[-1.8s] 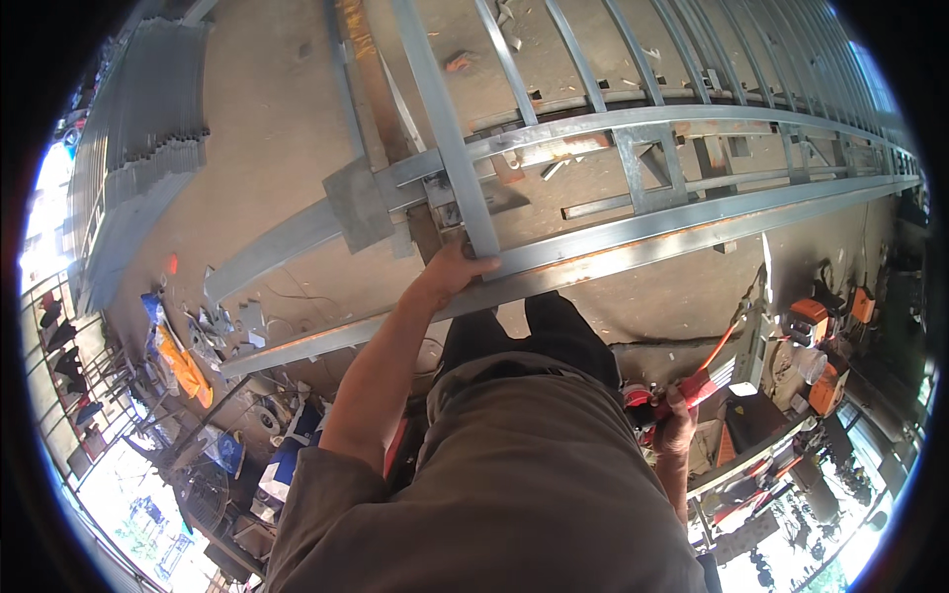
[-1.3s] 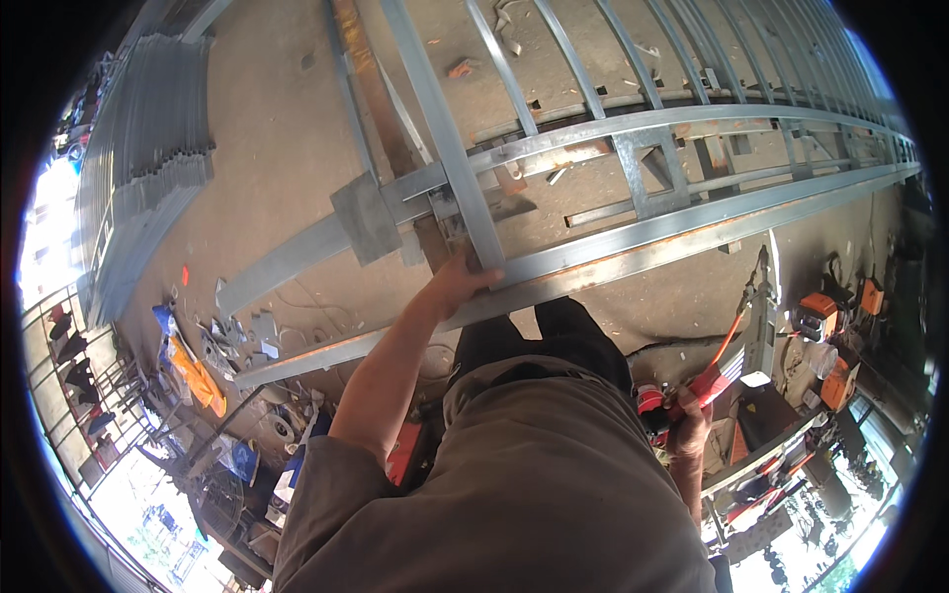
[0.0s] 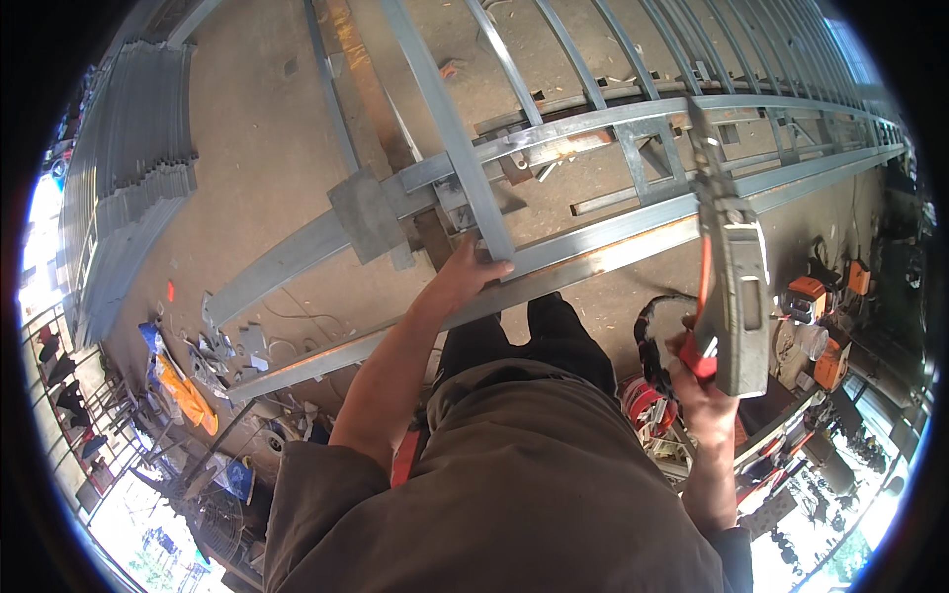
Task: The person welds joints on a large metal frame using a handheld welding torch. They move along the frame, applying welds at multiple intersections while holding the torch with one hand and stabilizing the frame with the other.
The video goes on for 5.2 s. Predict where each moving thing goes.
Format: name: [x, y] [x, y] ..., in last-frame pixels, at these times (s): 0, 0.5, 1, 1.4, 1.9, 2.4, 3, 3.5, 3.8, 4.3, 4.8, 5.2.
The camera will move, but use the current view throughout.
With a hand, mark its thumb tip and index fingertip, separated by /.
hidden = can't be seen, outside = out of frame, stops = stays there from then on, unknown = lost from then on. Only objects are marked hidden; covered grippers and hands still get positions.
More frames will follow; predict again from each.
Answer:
handheld welding torch with red-taped grip: [731, 289] [686, 293] [626, 323] [588, 331] [584, 331] [582, 332] [591, 338] [703, 348] [791, 312] [744, 123] [581, 172] [569, 158]
left hand: [513, 265]/[489, 231] [515, 264]/[490, 229] [518, 264]/[493, 231] [516, 265]/[496, 229] [516, 265]/[494, 229] [513, 264]/[500, 238] [515, 264]/[496, 227] [480, 266]/[458, 239] [628, 381]/[631, 317] [807, 487]/[807, 448] [851, 448]/[841, 411] [857, 402]/[838, 373]
right hand: [676, 364]/[693, 334] [628, 327]/[644, 303] [593, 370]/[633, 299] [573, 368]/[592, 320] [569, 365]/[588, 318] [567, 365]/[586, 315] [577, 373]/[590, 329] [675, 403]/[678, 339] [779, 409]/[751, 304] [753, 96]/[727, 117] [594, 147]/[585, 170] [580, 149]/[575, 174]

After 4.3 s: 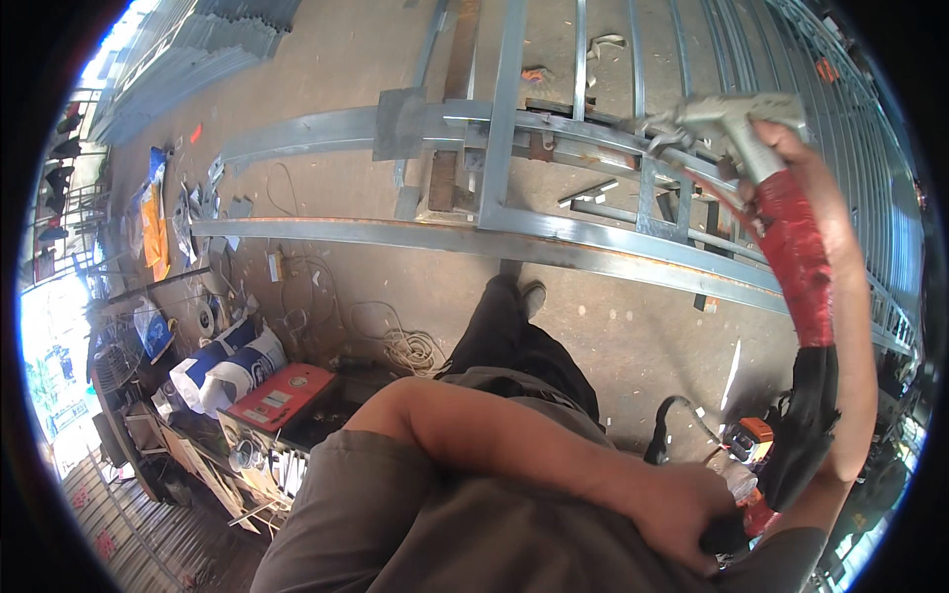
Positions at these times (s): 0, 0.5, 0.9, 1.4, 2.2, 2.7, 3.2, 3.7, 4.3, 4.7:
handheld welding torch with red-taped grip: [741, 130] [591, 144] [588, 136] [592, 147] [593, 153] [595, 147] [596, 144] [600, 143] [641, 131] [723, 120]
left hand: [705, 568]/[716, 527] [800, 478]/[786, 450] [817, 406]/[793, 386] [809, 422]/[786, 382] [801, 442]/[786, 403] [805, 461]/[793, 419] [819, 462]/[805, 425] [825, 462]/[804, 439] [767, 531]/[725, 496] [661, 471]/[665, 441]
right hand: [757, 115]/[732, 134] [615, 148]/[599, 167] [603, 150]/[589, 171] [606, 163]/[591, 187] [608, 164]/[590, 186] [607, 163]/[592, 183] [607, 163]/[592, 183] [607, 159]/[592, 178] [665, 132]/[635, 152] [744, 119]/[701, 129]

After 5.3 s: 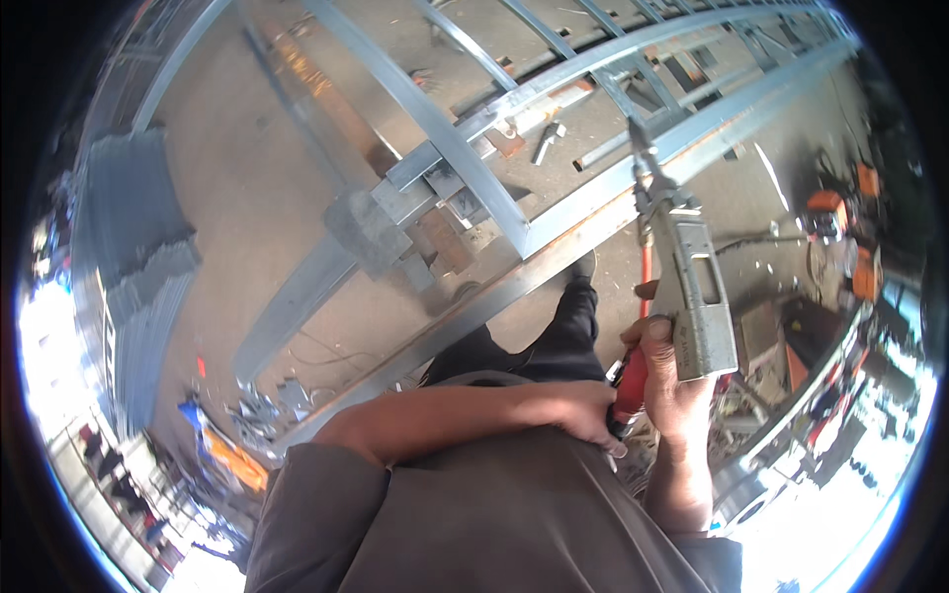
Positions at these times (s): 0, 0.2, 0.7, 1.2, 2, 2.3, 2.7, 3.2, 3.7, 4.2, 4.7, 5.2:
handheld welding torch with red-taped grip: [688, 282] [625, 330] [303, 379] [226, 484] [219, 494] [268, 519] hidden hidden [374, 560] [566, 424] [573, 337] [577, 339]
left hand: [616, 453]/[622, 427] [578, 495]/[584, 480] [475, 472]/[479, 461] [414, 482]/[417, 471] [383, 474]/[385, 462] [431, 466]/[429, 451] outside unknown
right hand: [652, 323]/[657, 291] [586, 368]/[595, 347] [357, 457]/[339, 398] [277, 532]/[243, 496] [277, 559]/[242, 541] [336, 578]/outside unknown

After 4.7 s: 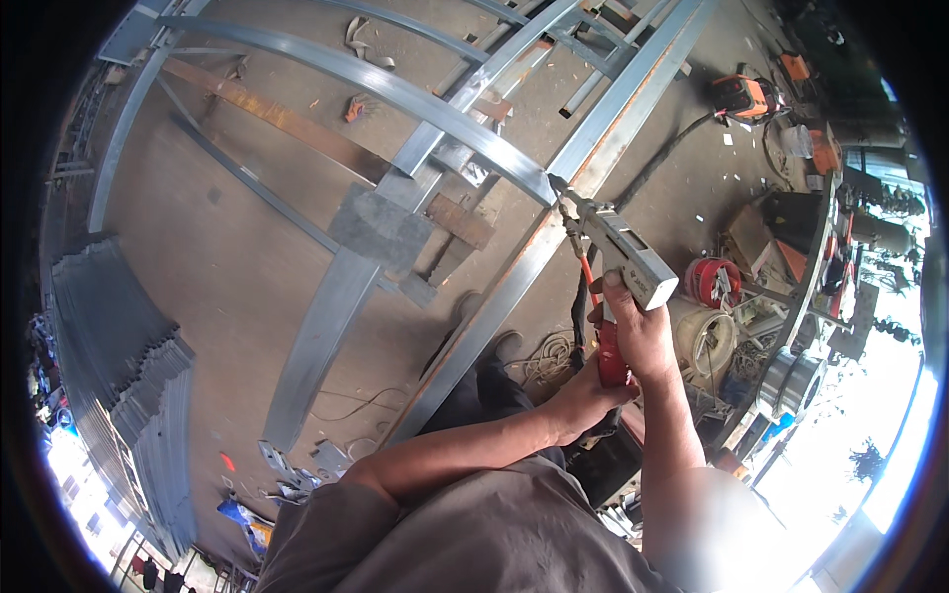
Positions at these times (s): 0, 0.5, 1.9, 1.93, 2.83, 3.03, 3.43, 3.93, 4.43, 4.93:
handheld welding torch with red-taped grip: [623, 259] [626, 261] [621, 270] [621, 271] [618, 281] [618, 283] [618, 290] [619, 295] [625, 304] [632, 271]
left hand: [635, 394]/[634, 353] [637, 393]/[632, 356] [630, 403]/[631, 367] [630, 404]/[631, 367] [628, 412]/[631, 378] [627, 415]/[631, 381] [626, 417]/[628, 390] [623, 424]/[628, 403] [622, 429]/[627, 401] [628, 409]/[632, 377]
right hand: [609, 276]/[602, 276] [610, 277]/[604, 282] [598, 288]/[598, 293] [598, 288]/[598, 293] [596, 296]/[594, 306] [594, 300]/[595, 307] [595, 305]/[595, 314] [596, 317]/[595, 317] [599, 327]/[600, 325] [605, 287]/[605, 289]

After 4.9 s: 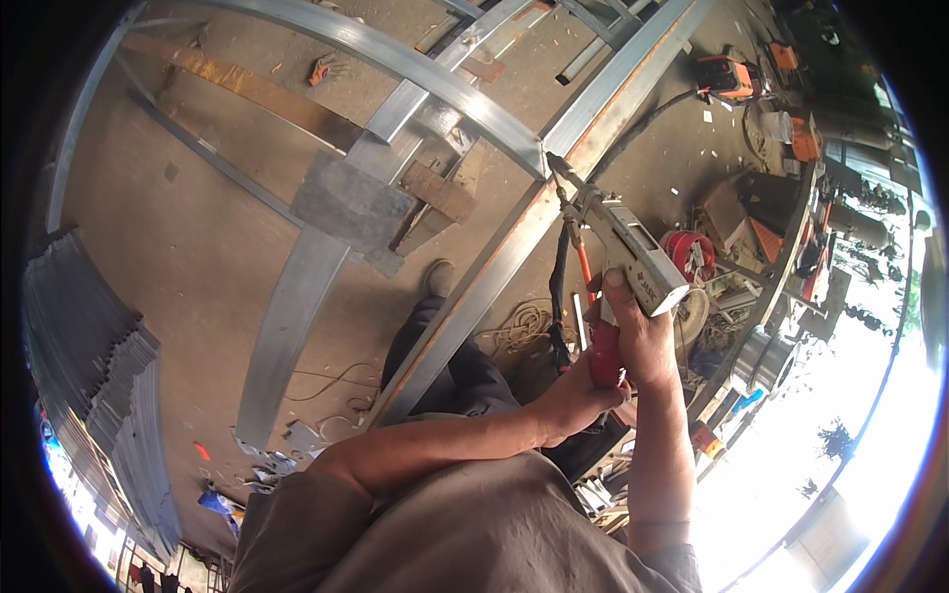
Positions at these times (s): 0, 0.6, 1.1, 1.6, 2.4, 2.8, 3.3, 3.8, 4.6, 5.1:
handheld welding torch with red-taped grip: [633, 255] [636, 247] [636, 251] [634, 259] [631, 272] [631, 277] [641, 281] [633, 260] [636, 240] [636, 240]
left hand: [623, 397]/[626, 363] [635, 391]/[634, 356] [635, 395]/[634, 360] [632, 400]/[630, 365] [629, 408]/[628, 374] [626, 413]/[628, 379] [629, 413]/[631, 384] [626, 394]/[624, 364] [643, 383]/[641, 353] [643, 386]/[642, 356]
right hand: [609, 275]/[604, 273] [616, 263]/[608, 269] [616, 266]/[606, 276] [611, 278]/[606, 280] [611, 290]/[603, 302] [610, 296]/[602, 305] [619, 306]/[611, 304] [611, 278]/[605, 283] [614, 256]/[608, 262] [614, 257]/[607, 262]

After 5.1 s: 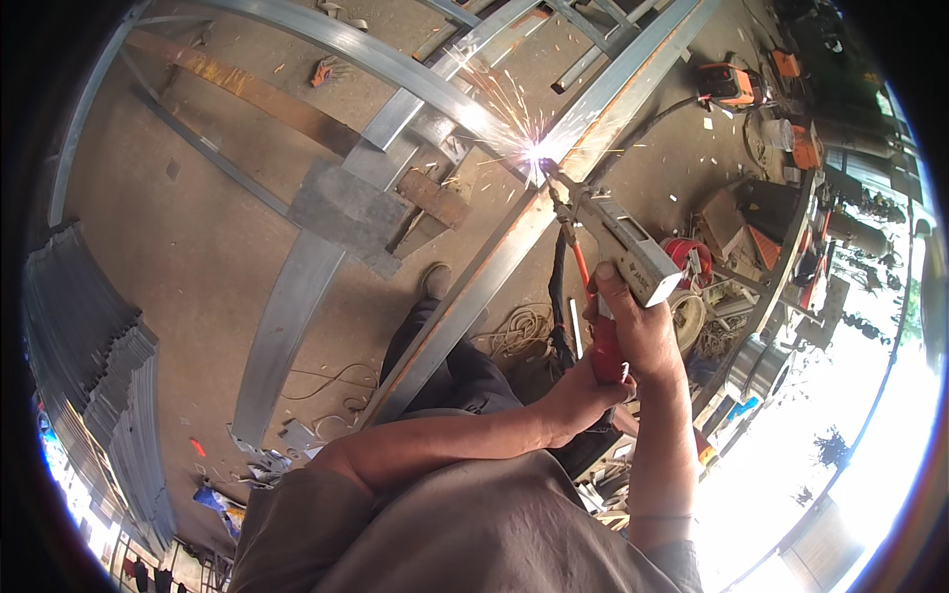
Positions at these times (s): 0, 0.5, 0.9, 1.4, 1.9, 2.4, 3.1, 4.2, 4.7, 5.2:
handheld welding torch with red-taped grip: [626, 249] [650, 267] [667, 205] [588, 129] [528, 109] [524, 112] [524, 121] [532, 125] [535, 130] [541, 135]
left hand: [632, 392]/[631, 363] [633, 401]/[634, 369] [406, 178]/[358, 136] [392, 159]/[367, 130] [397, 156]/[376, 125] [403, 157]/[383, 124] stops
right hand: [603, 266]/[597, 271] [629, 299]/[623, 292] [650, 254]/[645, 225] [598, 165]/[586, 146] [526, 138]/[532, 143] [522, 143]/[520, 132] [523, 163]/[518, 118] [532, 173]/[526, 127] [537, 172]/[538, 143] [545, 181]/[538, 141]

